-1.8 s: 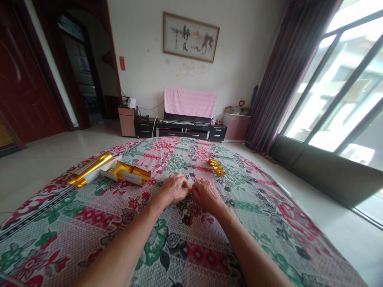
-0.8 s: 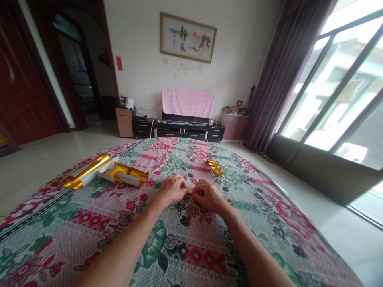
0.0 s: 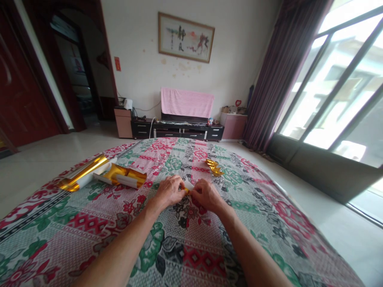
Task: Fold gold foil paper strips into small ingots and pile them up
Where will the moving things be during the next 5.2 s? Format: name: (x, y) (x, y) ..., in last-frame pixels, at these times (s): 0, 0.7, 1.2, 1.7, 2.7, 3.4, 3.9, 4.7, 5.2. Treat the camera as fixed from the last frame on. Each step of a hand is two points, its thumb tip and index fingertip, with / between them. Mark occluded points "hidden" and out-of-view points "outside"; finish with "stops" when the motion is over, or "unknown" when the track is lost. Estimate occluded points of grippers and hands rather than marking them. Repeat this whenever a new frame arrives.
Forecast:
left hand: (185, 190)/(183, 188) (184, 190)/(185, 188) (188, 191)/(188, 195) (185, 191)/(185, 196) (186, 191)/(185, 196) (185, 189)/(184, 195) (184, 191)/(186, 192) stops
right hand: (194, 191)/(195, 197) (195, 191)/(196, 197) (195, 191)/(196, 197) (202, 194)/(195, 197) (202, 197)/(190, 196) (200, 196)/(193, 197) (194, 191)/(194, 193) (194, 192)/(191, 191) (196, 190)/(188, 179)

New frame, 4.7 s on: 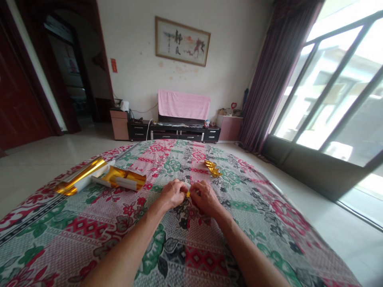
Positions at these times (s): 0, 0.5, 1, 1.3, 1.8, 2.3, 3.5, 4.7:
left hand: (184, 193)/(186, 193) (182, 193)/(188, 193) (179, 191)/(184, 190) (185, 196)/(184, 194) (183, 195)/(187, 194) (182, 190)/(187, 192) (176, 189)/(187, 190) (181, 189)/(185, 190)
right hand: (193, 193)/(191, 192) (196, 191)/(187, 181) (191, 191)/(184, 187) (192, 192)/(185, 191) (195, 190)/(187, 188) (194, 193)/(188, 192) (186, 195)/(184, 191) (188, 191)/(188, 193)

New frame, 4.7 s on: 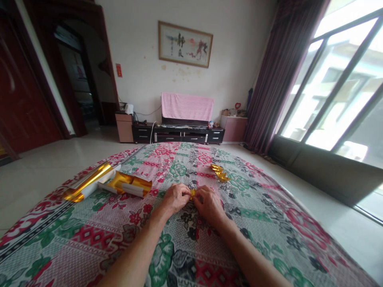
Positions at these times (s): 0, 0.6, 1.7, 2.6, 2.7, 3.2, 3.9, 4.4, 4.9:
right hand: (195, 197)/(195, 200) (199, 199)/(197, 199) (197, 200)/(194, 202) (197, 200)/(193, 201) (197, 200)/(192, 200) (201, 202)/(192, 200) (201, 206)/(192, 203) (205, 199)/(198, 197) (205, 203)/(196, 202)

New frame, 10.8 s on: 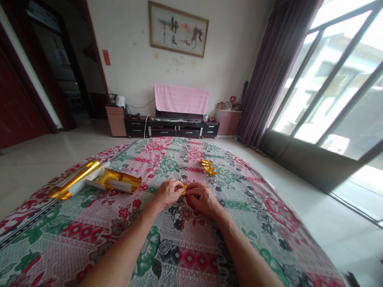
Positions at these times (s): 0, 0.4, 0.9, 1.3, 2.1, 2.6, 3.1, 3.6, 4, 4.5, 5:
left hand: (181, 189)/(184, 188) (182, 191)/(183, 190) (180, 190)/(183, 190) (180, 191)/(184, 190) (178, 189)/(182, 190) (180, 192)/(183, 196) (179, 194)/(184, 196) (179, 195)/(184, 195) (182, 188)/(185, 185) stops
right hand: (191, 195)/(184, 196) (192, 196)/(184, 196) (191, 195)/(184, 195) (192, 197)/(183, 196) (191, 195)/(187, 198) (191, 196)/(186, 198) (189, 198)/(184, 198) (189, 195)/(185, 194) (191, 190)/(187, 188) stops

